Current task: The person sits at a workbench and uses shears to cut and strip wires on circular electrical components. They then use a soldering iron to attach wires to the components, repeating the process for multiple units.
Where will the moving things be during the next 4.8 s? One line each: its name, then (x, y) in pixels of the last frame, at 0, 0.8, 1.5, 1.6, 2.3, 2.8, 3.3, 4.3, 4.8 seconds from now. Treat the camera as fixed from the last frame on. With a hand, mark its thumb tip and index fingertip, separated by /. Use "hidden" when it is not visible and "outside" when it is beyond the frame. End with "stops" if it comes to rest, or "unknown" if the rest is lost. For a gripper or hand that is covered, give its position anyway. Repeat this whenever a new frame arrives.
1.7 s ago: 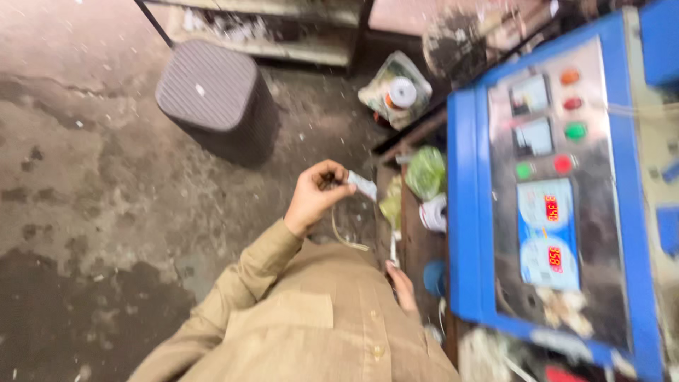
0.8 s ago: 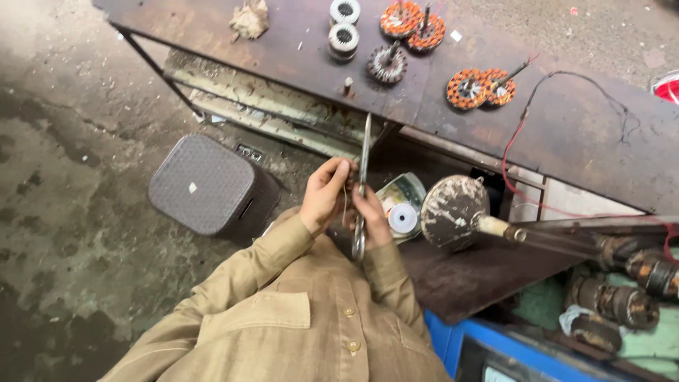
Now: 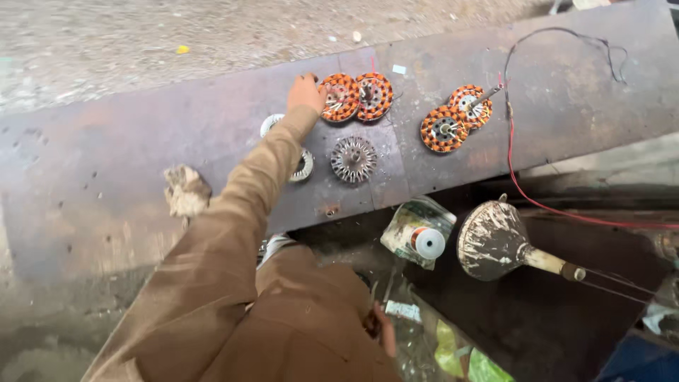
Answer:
copper-wound stator with red leads: (337, 98) (327, 70) (280, 216) (286, 221) (260, 230) (258, 229) (242, 239) stops
large metal shears: (382, 305) (343, 310) (320, 317) (321, 315) (327, 321) (272, 331) (291, 323) (290, 324) (284, 326)
thin cream-colored wire: hidden (344, 294) (313, 298) (315, 299) (319, 322) (258, 334) (280, 313) (282, 311) (252, 295)
left hand: (327, 86)/(316, 80) (311, 70)/(302, 74) (279, 209)/(260, 214) (286, 212)/(270, 221) (265, 230)/(253, 215) (261, 228)/(260, 218) (243, 243)/(245, 236) (278, 297)/(281, 294) (243, 277)/(245, 261)
right hand: (375, 299)/(375, 317) (344, 303)/(339, 314) (317, 306)/(315, 316) (319, 309)/(315, 316) (325, 317)/(319, 322) (266, 339)/(274, 330) (285, 324)/(290, 318) (286, 324)/(288, 321) (269, 316)/(268, 303)

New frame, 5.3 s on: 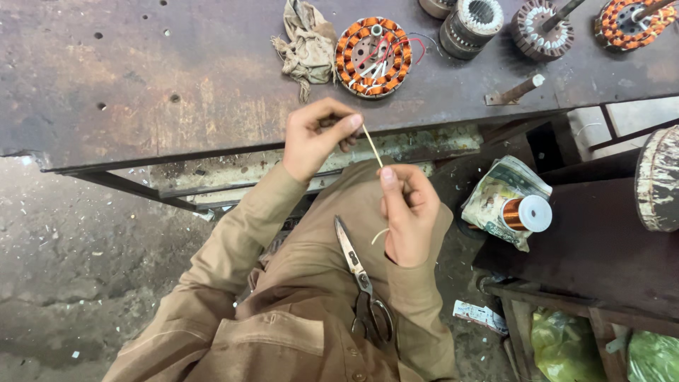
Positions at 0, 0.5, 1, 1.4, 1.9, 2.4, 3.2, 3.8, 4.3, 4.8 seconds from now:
thin cream-colored wire: (377, 157) (416, 51) (394, 38) (389, 27) hidden hidden hidden hidden hidden (367, 49)
left hand: (350, 118)/(351, 118) (380, 97)/(395, 76) (377, 111)/(404, 94) (378, 110)/(402, 90) (380, 109)/(402, 90) (380, 104)/(390, 92) (376, 70)/(367, 52) (378, 65)/(369, 57) (376, 68)/(365, 63) (353, 46)/(344, 49)
right hand: (389, 172)/(384, 173) (428, 71)/(430, 76) (407, 54)/(413, 60) (403, 36)/(413, 45) (392, 30)/(397, 18) (390, 27)/(402, 14) unknown

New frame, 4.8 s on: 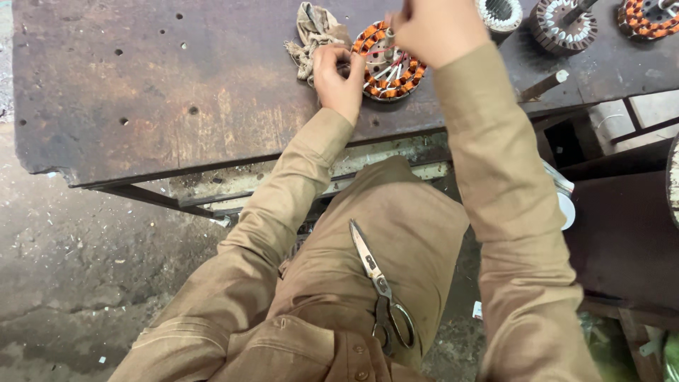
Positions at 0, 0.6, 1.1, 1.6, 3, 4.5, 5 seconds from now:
copper-wound stator with red leads: (388, 64) (385, 61) (387, 59) (389, 64) (381, 66) (381, 77) (374, 69)
large metal shears: (380, 284) (380, 284) (380, 284) (380, 284) (380, 284) (380, 284) (361, 287)
thin cream-colored wire: (371, 58) (370, 42) (372, 38) (378, 45) outside stops
left hand: (357, 55)/(348, 60) (355, 53)/(346, 55) (357, 51)/(348, 54) (372, 62)/(362, 53) (378, 47)/(376, 35) (395, 38)/(403, 35) (413, 2)/(422, 3)
right hand: (398, 12)/(401, 3) (386, 73)/(399, 27) (390, 64)/(402, 44) (398, 67)/(400, 59) (402, 69)/(406, 48) outside (360, 336)/(374, 315)

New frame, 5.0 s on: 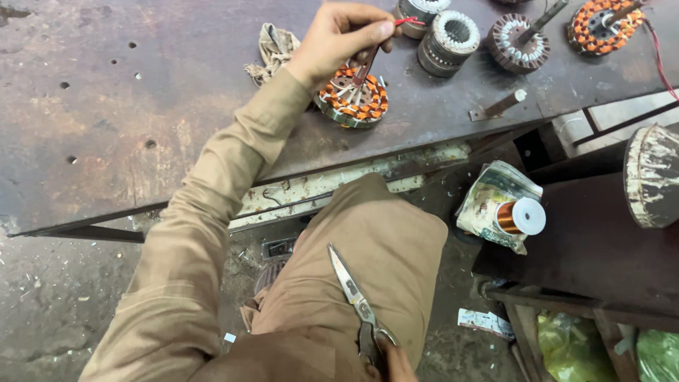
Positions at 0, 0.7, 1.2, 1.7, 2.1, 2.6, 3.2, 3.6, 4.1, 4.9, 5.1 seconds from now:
copper-wound stator with red leads: (353, 97) (355, 101) (356, 99) (359, 97) (358, 99) (356, 98) (364, 98) stops
large metal shears: (364, 310) (464, 231) (438, 52) (442, 54) (437, 62) (459, 65) (447, 58) (451, 52) (457, 51) (447, 57) (447, 59)
left hand: (386, 28)/(395, 27) (387, 29)/(394, 19) (386, 33)/(392, 23) (385, 34)/(391, 27) (386, 32)/(389, 25) (384, 24)/(393, 14) (390, 37)/(391, 4) (391, 36)/(399, 26) (394, 37)/(404, 21) (389, 43)/(402, 27) (391, 42)/(401, 27)
right hand: (370, 361)/(381, 337) (444, 272)/(452, 256) (423, 128)/(467, 97) (440, 115)/(474, 96) (443, 125)/(472, 119) (438, 119)/(484, 118) (448, 124)/(488, 108) (474, 116)/(494, 104) (462, 110)/(492, 94) (431, 121)/(480, 101) (442, 121)/(479, 99)

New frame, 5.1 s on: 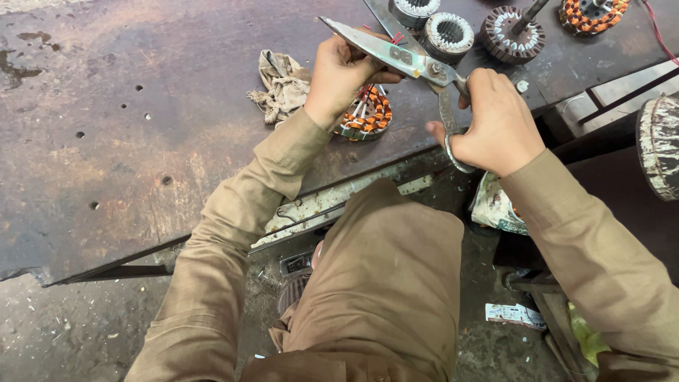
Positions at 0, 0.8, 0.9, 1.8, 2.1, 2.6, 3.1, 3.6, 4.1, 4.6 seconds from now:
copper-wound stator with red leads: (361, 112) (360, 114) (360, 116) (354, 121) (353, 117) (346, 116) (358, 105) (358, 110) (351, 105) (350, 107)
large metal shears: (436, 71) (485, 53) (500, 45) (412, 113) (421, 91) stops
left hand: (381, 54)/(389, 40) (384, 55)/(391, 46) (383, 52)/(390, 43) (385, 59)/(393, 54) (370, 72)/(371, 60) (331, 113)/(328, 96) (304, 138)/(306, 139) (305, 168)/(302, 152) (309, 175)/(302, 160) (309, 163)/(313, 160)
right hand: (438, 126)/(472, 102) (463, 81)/(493, 88) (468, 76)/(495, 91) (410, 119)/(422, 111) (372, 81)/(366, 66) (339, 106)/(335, 98) (318, 141)/(322, 137) (320, 153)/(321, 150) (319, 157)/(321, 154) (322, 159)/(325, 155)

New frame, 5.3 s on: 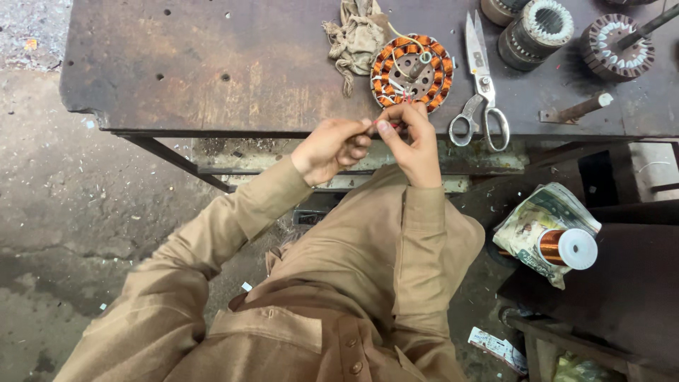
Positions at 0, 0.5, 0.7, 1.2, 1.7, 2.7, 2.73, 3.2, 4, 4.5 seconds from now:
copper-wound stator with red leads: (412, 74) (409, 70) (413, 68) (431, 68) (426, 68) (425, 65) (424, 66) (425, 66) (424, 64) (427, 60)
thin cream-colored wire: (403, 39) (403, 39) (403, 39) (429, 40) (415, 43) (423, 57) (422, 59) (422, 62) (410, 44) (427, 61)
left hand: (366, 126)/(369, 120) (372, 115)/(373, 106) (382, 83)/(380, 92) (397, 53)/(394, 42) (387, 59)/(387, 48) (377, 73)/(391, 62) (373, 69)/(389, 58) (379, 87)/(389, 76) (383, 91)/(391, 81) (385, 81)/(390, 76)
right hand: (380, 123)/(382, 121) (390, 118)/(389, 117) (400, 105)/(400, 105) (421, 74)/(423, 79) (409, 79)/(409, 85) (396, 87)/(398, 87) (397, 86)/(398, 86) (396, 87)/(399, 88) (399, 92)/(401, 68) (398, 90)/(416, 74)

